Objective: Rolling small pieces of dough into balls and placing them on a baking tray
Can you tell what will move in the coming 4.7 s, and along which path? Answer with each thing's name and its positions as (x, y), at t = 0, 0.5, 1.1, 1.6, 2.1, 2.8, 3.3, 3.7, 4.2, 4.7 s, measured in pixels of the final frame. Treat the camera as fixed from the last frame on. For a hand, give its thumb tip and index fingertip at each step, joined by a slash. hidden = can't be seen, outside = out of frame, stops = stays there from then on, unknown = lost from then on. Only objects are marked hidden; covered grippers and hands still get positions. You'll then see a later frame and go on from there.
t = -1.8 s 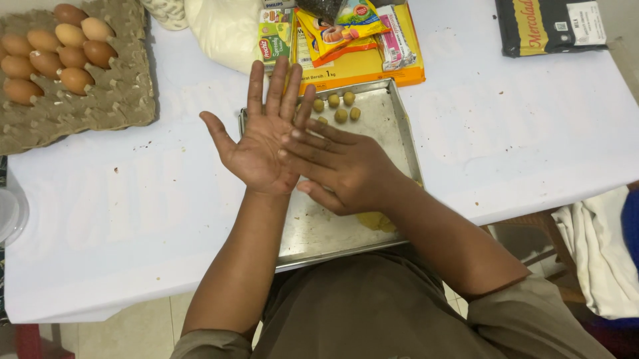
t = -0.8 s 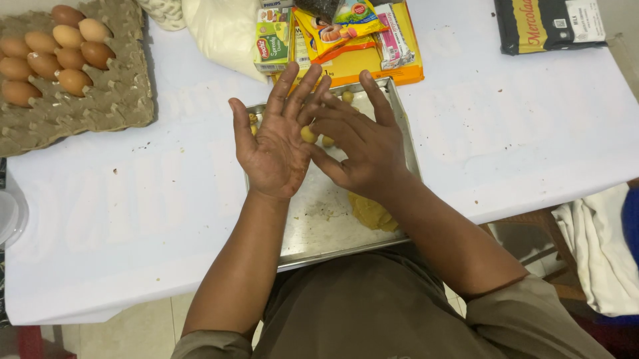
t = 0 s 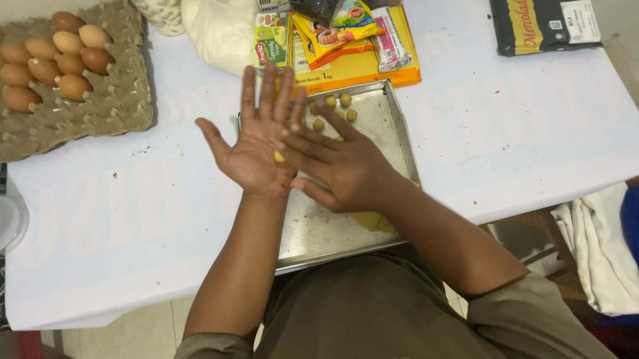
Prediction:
small yellow dough ball: (280, 156) (282, 147) (284, 150) (286, 153) (306, 138) (261, 198) stops
left hand: (199, 121)/(250, 67) (197, 121)/(247, 67) (224, 111)/(291, 72) (220, 114)/(292, 68) (158, 138)/(204, 71) (114, 162)/(147, 109) (204, 129)/(220, 113) (279, 207)/(264, 144) (310, 165)/(299, 122) (336, 145)/(332, 123)
right hand: (291, 183)/(278, 149) (293, 169)/(284, 134) (291, 215)/(260, 183) (292, 169)/(279, 130) (308, 147)/(310, 131) (280, 202)/(253, 178) (376, 159)/(372, 142) (404, 197)/(386, 166) (389, 194)/(383, 169) (393, 177)/(391, 168)

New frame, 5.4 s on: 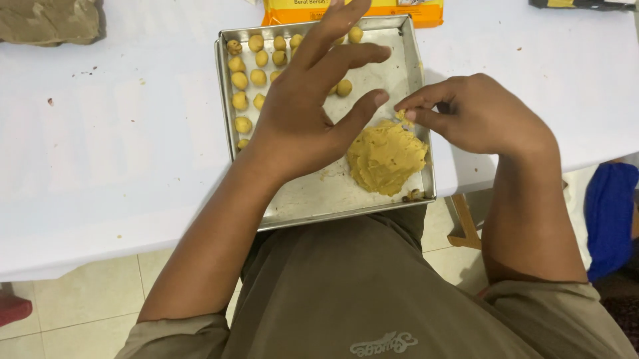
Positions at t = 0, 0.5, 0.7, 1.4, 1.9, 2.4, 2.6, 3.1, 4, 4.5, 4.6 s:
small yellow dough ball: (404, 117) (409, 125) (411, 128) (355, 79) (355, 74) (356, 77) stops
left hand: (382, 92)/(387, 56) (365, 79)/(368, 55) (358, 78)/(363, 61) (356, 89)/(355, 62) (353, 84)/(357, 60) (355, 83)/(355, 60) (351, 83)/(348, 62) (357, 93)/(357, 64) (352, 84)/(355, 66) (353, 85)/(355, 60) (347, 81)/(353, 61)
right hand: (407, 113)/(398, 112) (409, 150)/(401, 129) (414, 137)/(402, 127) (371, 59)/(356, 80) (359, 73)/(361, 58) (364, 79)/(361, 68) (359, 85)/(360, 68) (359, 82)/(362, 67) (358, 83)/(363, 68) (369, 80)/(373, 71) (371, 77)/(370, 70)

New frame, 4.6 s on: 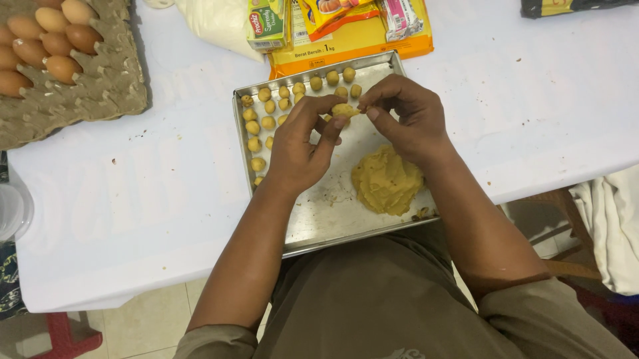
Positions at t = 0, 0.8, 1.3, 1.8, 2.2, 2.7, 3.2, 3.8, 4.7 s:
small yellow dough ball: (344, 111) (347, 118) (340, 117) (340, 116) (347, 116) (346, 111) (341, 104) (331, 99) (330, 101)
left hand: (339, 116)/(342, 98) (353, 127)/(348, 106) (333, 116)/(342, 121) (343, 123)/(334, 106) (348, 126)/(336, 106) (346, 119)/(338, 102) (337, 112)/(333, 98) (327, 108)/(322, 93) (325, 108)/(326, 90)
right hand: (365, 108)/(363, 102) (358, 114)/(357, 106) (371, 98)/(365, 104) (365, 101)/(363, 96) (351, 118)/(353, 102) (363, 109)/(352, 99) (357, 108)/(356, 99) (357, 108)/(351, 89) (353, 116)/(343, 98)

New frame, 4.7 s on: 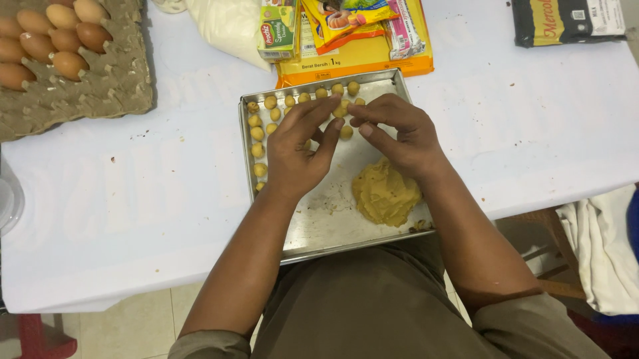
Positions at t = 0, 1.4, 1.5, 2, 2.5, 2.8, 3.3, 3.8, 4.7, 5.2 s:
small yellow dough ball: (340, 111) (351, 127) (352, 128) (359, 125) (358, 123) (359, 125) (356, 121) (350, 109) hidden hidden
left hand: (335, 117)/(339, 99) (351, 133)/(354, 115) (353, 136)/(355, 115) (355, 131)/(357, 120) (352, 130)/(355, 114) (348, 127)/(352, 123) (347, 128)/(352, 118) (330, 121)/(333, 93) (234, 101)/(299, 57) (214, 116)/(277, 58)
right hand: (361, 127)/(352, 108) (355, 131)/(350, 121) (356, 132)/(353, 117) (365, 126)/(350, 106) (362, 124)/(348, 103) (362, 123)/(350, 98) (357, 123)/(352, 108) (355, 113)/(350, 88) (281, 224)/(260, 164) (299, 173)/(283, 136)

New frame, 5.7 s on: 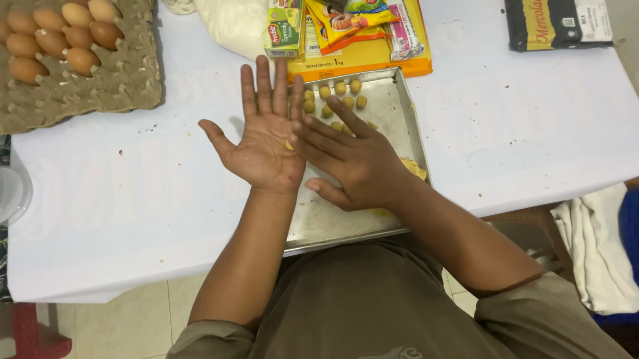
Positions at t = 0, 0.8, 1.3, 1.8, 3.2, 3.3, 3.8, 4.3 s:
small yellow dough ball: (290, 146) (291, 147) (295, 135) (292, 145) (273, 198) stops
left hand: (202, 121)/(246, 67) (199, 123)/(244, 71) (204, 119)/(253, 64) (215, 105)/(281, 57) (152, 128)/(192, 98) (155, 129)/(192, 96) (163, 125)/(203, 87) (170, 120)/(209, 86)
right hand: (304, 180)/(292, 140) (310, 184)/(297, 156) (310, 161)/(298, 129) (293, 151)/(288, 141) (353, 137)/(346, 118) (385, 113)/(385, 101) (427, 130)/(425, 115) (359, 132)/(351, 114)

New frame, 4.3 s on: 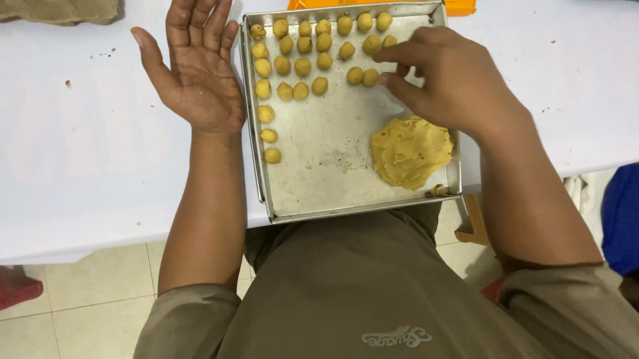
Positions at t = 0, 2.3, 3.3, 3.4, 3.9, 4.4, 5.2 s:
small yellow dough ball: (370, 77) (372, 81) (281, 196) stops
right hand: (385, 81)/(377, 56) (373, 88)/(379, 74) (321, 153)/(317, 139) (355, 108)/(348, 90) (334, 99)/(325, 73) (291, 96)/(289, 82) (308, 96)/(309, 82)

